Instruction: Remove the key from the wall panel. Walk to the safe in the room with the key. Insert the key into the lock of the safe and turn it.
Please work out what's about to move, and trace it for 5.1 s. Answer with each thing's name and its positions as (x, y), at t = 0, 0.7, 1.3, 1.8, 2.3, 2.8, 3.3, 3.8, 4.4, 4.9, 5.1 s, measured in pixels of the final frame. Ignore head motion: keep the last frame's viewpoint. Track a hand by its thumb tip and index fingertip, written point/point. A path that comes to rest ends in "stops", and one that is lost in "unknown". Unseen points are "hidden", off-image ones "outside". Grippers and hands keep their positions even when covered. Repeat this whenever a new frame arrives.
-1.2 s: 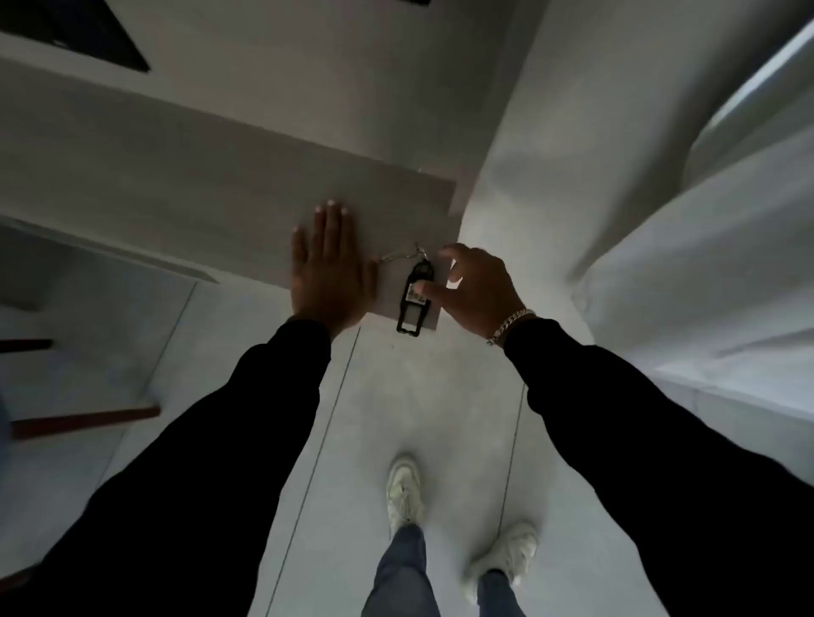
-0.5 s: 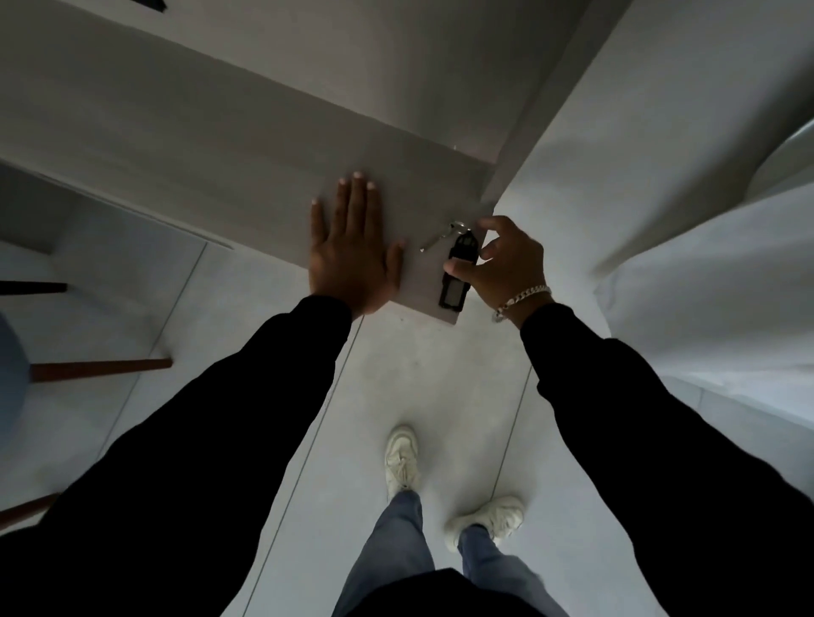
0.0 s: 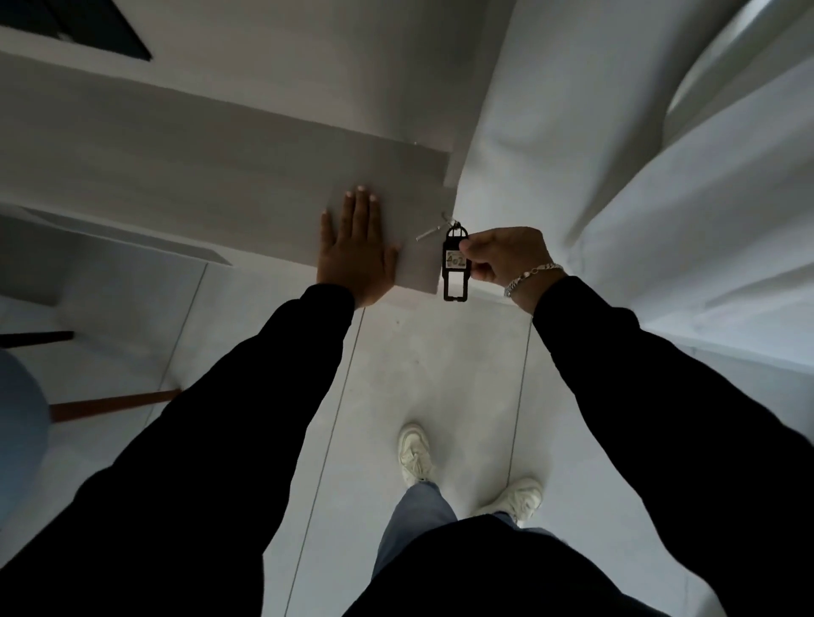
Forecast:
key with black numbered fob: (455, 260) (789, 365) outside outside outside hidden hidden hidden hidden hidden hidden
left hand: (392, 246)/(367, 201) (680, 289)/(687, 229) outside outside unknown
right hand: (461, 247)/(464, 249) (812, 350)/outside outside outside outside unknown

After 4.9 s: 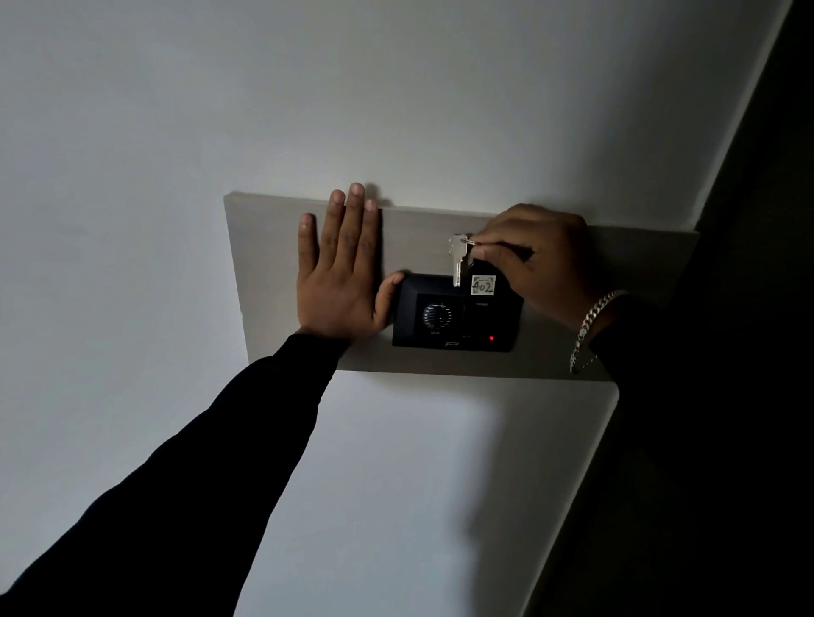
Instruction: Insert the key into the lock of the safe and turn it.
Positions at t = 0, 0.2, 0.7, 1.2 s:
right hand: (480, 242)/(477, 240) (484, 246)/(479, 242) (492, 253)/(481, 248) (499, 272)/(482, 259)

